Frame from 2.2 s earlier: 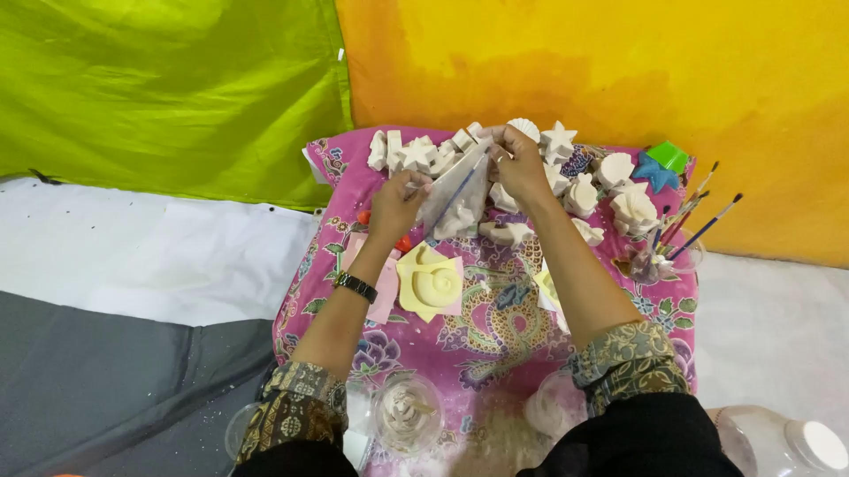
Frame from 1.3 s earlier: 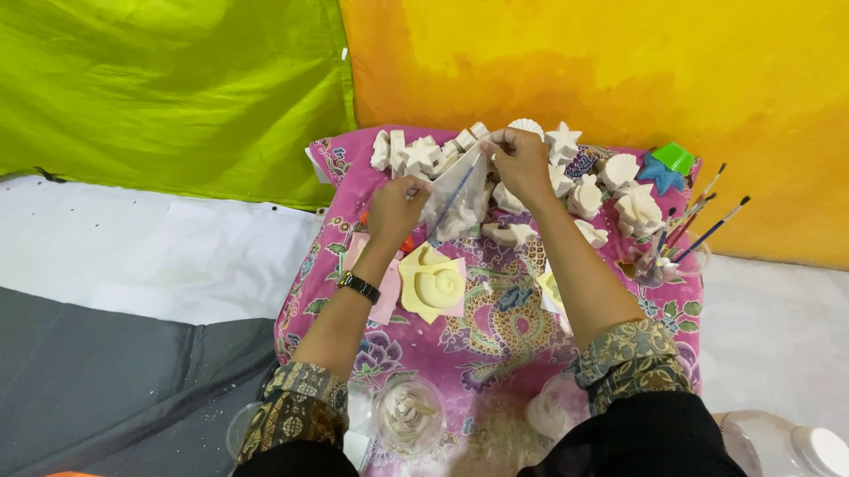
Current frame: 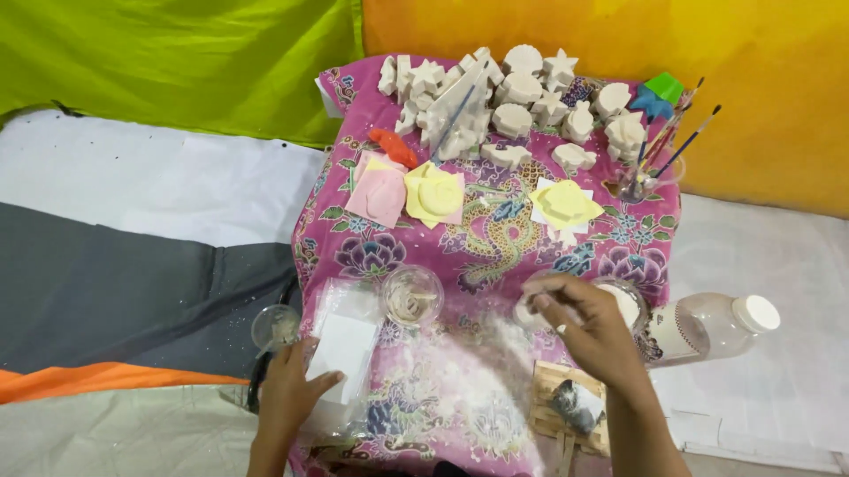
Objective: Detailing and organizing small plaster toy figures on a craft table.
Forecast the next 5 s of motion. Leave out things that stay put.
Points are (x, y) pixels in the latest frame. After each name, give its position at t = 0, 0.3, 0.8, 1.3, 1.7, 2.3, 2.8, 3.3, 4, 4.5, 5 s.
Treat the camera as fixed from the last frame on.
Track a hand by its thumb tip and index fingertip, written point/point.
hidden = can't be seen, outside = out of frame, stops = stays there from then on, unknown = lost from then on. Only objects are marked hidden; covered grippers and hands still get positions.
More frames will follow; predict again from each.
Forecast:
clear plastic bag: hidden hidden hidden hidden hidden hidden (343, 354) (412, 369) (456, 396) (463, 388) (458, 366)
white paper sheets: (342, 356) (340, 359) (309, 353) (329, 366) (309, 364) (299, 365) (296, 365) (332, 360) stops
left hand: (340, 375)/(316, 341) (332, 371)/(310, 356) (290, 363)/(298, 354) (308, 370)/(307, 351) (292, 370)/(301, 358) (285, 372)/(290, 355) (282, 373)/(289, 355) (316, 369)/(305, 358) (455, 385)/(457, 376) (460, 375)/(461, 373) (459, 366)/(453, 361)
right hand: (539, 300)/(522, 288) (395, 365)/(381, 351) (363, 336)/(384, 299) (369, 348)/(365, 352) (367, 331)/(372, 303) (365, 326)/(374, 317) (354, 359)/(359, 357) (450, 338)/(446, 355) (479, 360)/(479, 361) (566, 214)/(566, 205) (503, 169)/(526, 145)

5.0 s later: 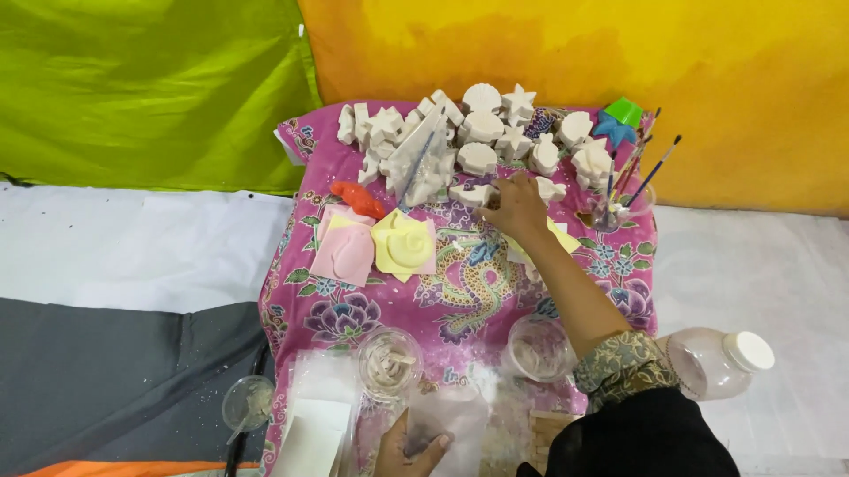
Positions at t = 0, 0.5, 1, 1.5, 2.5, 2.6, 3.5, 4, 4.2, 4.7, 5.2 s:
clear plastic bag: (447, 435) (451, 435) (461, 402) (491, 406) (480, 422) (481, 423) (474, 422) (484, 411) (489, 400) (488, 423) (480, 423)
white dolphin-shaped plaster figure: (474, 195) (485, 192) (502, 274) (499, 370) (497, 396) (497, 393) (485, 387) (515, 404) (535, 450) (548, 467) (540, 457)
left hand: (448, 435)/(442, 428) (447, 432)/(444, 430) (442, 379)/(466, 357) (493, 399)/(485, 356) (488, 417)/(482, 374) (488, 417)/(484, 374) (470, 404)/(469, 367) (460, 430)/(481, 386) (472, 421)/(483, 410) (473, 424)/(476, 410) (480, 417)/(499, 401)
right hand: (473, 212)/(494, 183) (486, 206)/(501, 179) (516, 295)/(518, 249) (507, 399)/(527, 350) (497, 431)/(509, 363) (495, 433)/(517, 352) (527, 399)/(523, 381) (530, 407)/(533, 338) (546, 460)/(557, 346) (550, 476)/(534, 435) (540, 464)/(536, 442)

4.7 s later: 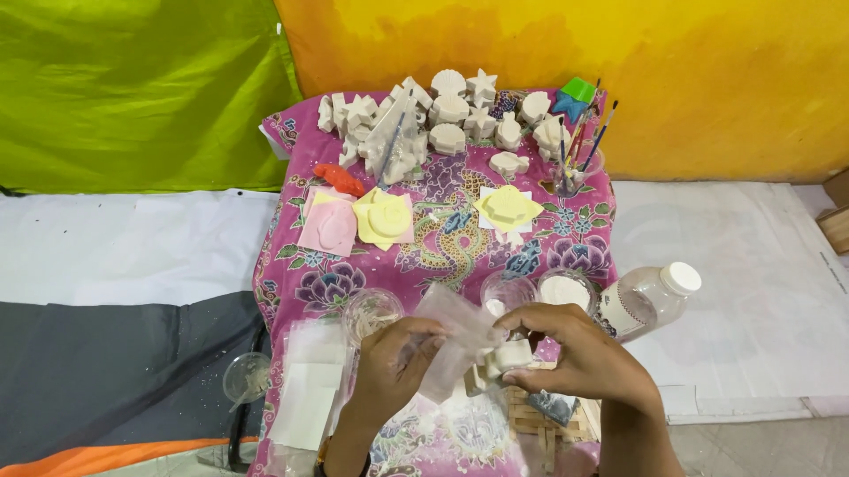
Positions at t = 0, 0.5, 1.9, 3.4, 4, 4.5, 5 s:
clear plastic bag: (452, 338) (446, 341) (441, 365) (468, 341) (462, 349) (459, 343) (450, 333)
white dolphin-shaped plaster figure: (499, 360) (495, 360) (489, 303) (496, 288) (470, 298) (452, 301) (436, 303)
left hand: (440, 342)/(443, 332) (447, 338)/(461, 321) (439, 339)/(449, 333) (462, 333)/(449, 327) (466, 329)/(456, 324) (464, 329)/(462, 329) (456, 324)/(450, 310)
right hand: (502, 371)/(489, 342) (497, 368)/(494, 353) (497, 312)/(487, 282) (502, 285)/(500, 259) (468, 316)/(465, 305) (458, 319)/(448, 305) (445, 302)/(444, 280)

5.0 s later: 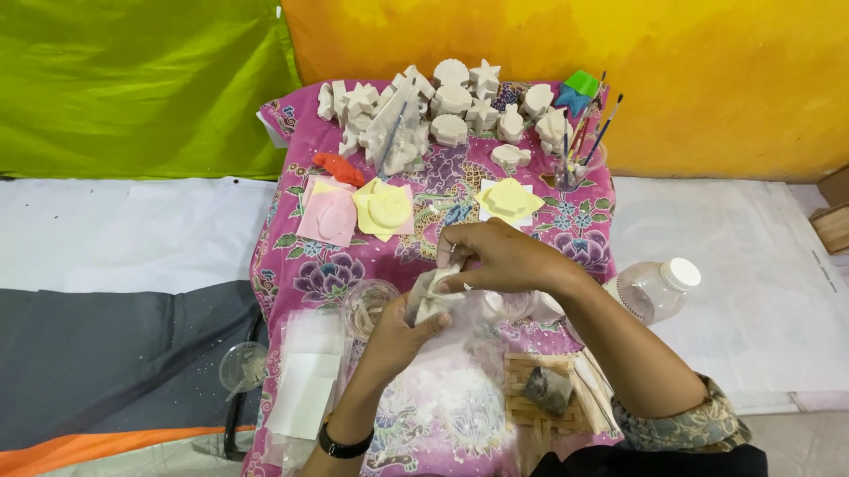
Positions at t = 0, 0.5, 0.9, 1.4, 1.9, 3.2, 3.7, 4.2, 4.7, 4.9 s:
clear plastic bag: (448, 323) (444, 317) (443, 321) (443, 307) (454, 314) (459, 317) (456, 319) (425, 286) (431, 294) (441, 284)
white dolphin-shaped plaster figure: (435, 293) (442, 293) (438, 295) (434, 282) (454, 290) (448, 301) (454, 309) (431, 296) (436, 314) (439, 313)
left hand: (454, 315)/(449, 301) (442, 307)/(450, 303) (447, 310)/(449, 294) (450, 305)/(433, 283) (448, 283)/(438, 281) (458, 326)/(445, 314) (463, 328)/(454, 315) (429, 305)/(410, 293) (425, 274)/(414, 279) (427, 279)/(416, 265)
right hand: (445, 292)/(444, 270) (475, 310)/(443, 275) (463, 271)/(456, 275) (439, 336)/(436, 310) (445, 323)/(445, 302) (453, 268)/(463, 277) (439, 275)/(441, 266) (442, 319)/(434, 303) (438, 328)/(434, 310) (445, 317)/(441, 296)

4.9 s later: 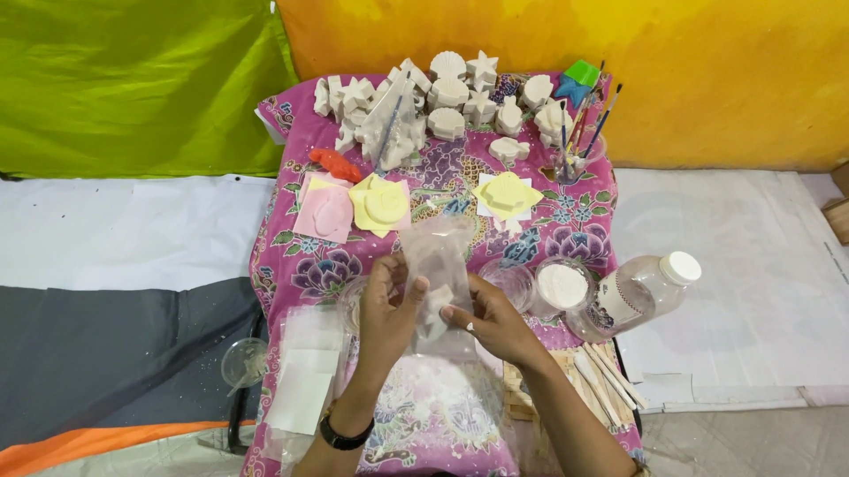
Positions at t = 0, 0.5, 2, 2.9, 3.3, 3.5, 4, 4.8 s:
clear plastic bag: (436, 282) (470, 275) (453, 277) (457, 277) (463, 282) (469, 280) (431, 249) (430, 263)
white dolphin-shaped plaster figure: (435, 311) (439, 299) (423, 295) (426, 291) (430, 303) (443, 309) (430, 300) (452, 307)
left hand: (422, 277)/(412, 264) (440, 318)/(424, 289) (421, 304)/(417, 302) (416, 304)/(415, 301) (434, 316)/(418, 329) (448, 325)/(422, 338) (428, 315)/(400, 288) (459, 323)/(445, 312)
right hand: (442, 315)/(438, 294) (474, 275)/(468, 272) (499, 247)/(514, 256) (504, 249)/(514, 256) (491, 233)/(505, 255) (499, 217)/(508, 239) (513, 216)/(531, 183) (466, 257)/(468, 286)

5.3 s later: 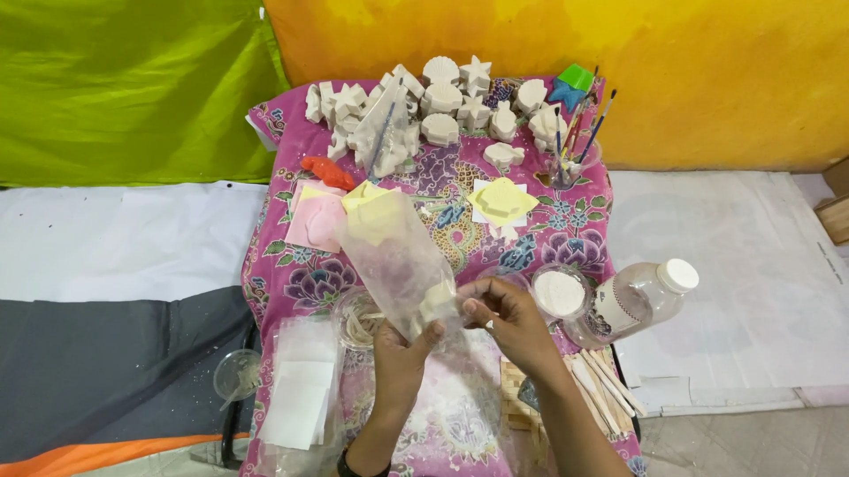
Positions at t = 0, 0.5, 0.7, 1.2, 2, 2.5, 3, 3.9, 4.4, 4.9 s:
clear plastic bag: (401, 268) (400, 285) (402, 277) (446, 280) (447, 270) (467, 285) (471, 282) (472, 263) (469, 280) (466, 280)
white dolphin-shaped plaster figure: (435, 305) (436, 305) (436, 309) (460, 321) (457, 316) (459, 334) (459, 331) (467, 304) (464, 320) (461, 318)
left hand: (442, 321)/(425, 301) (444, 319)/(431, 296) (442, 319)/(425, 344) (437, 302)/(430, 319) (463, 334)/(422, 343) (465, 351)/(454, 318) (467, 347)/(455, 322) (477, 317)/(463, 298) (474, 330)/(463, 311) (471, 329)/(460, 316)
right hand: (465, 303)/(458, 299) (480, 299)/(476, 316) (479, 307)/(467, 312) (450, 334)/(454, 324) (473, 308)/(470, 319) (545, 248)/(526, 221) (511, 245)/(508, 236) (630, 97)/(627, 122) (591, 152)/(587, 159) (578, 148)/(579, 146)

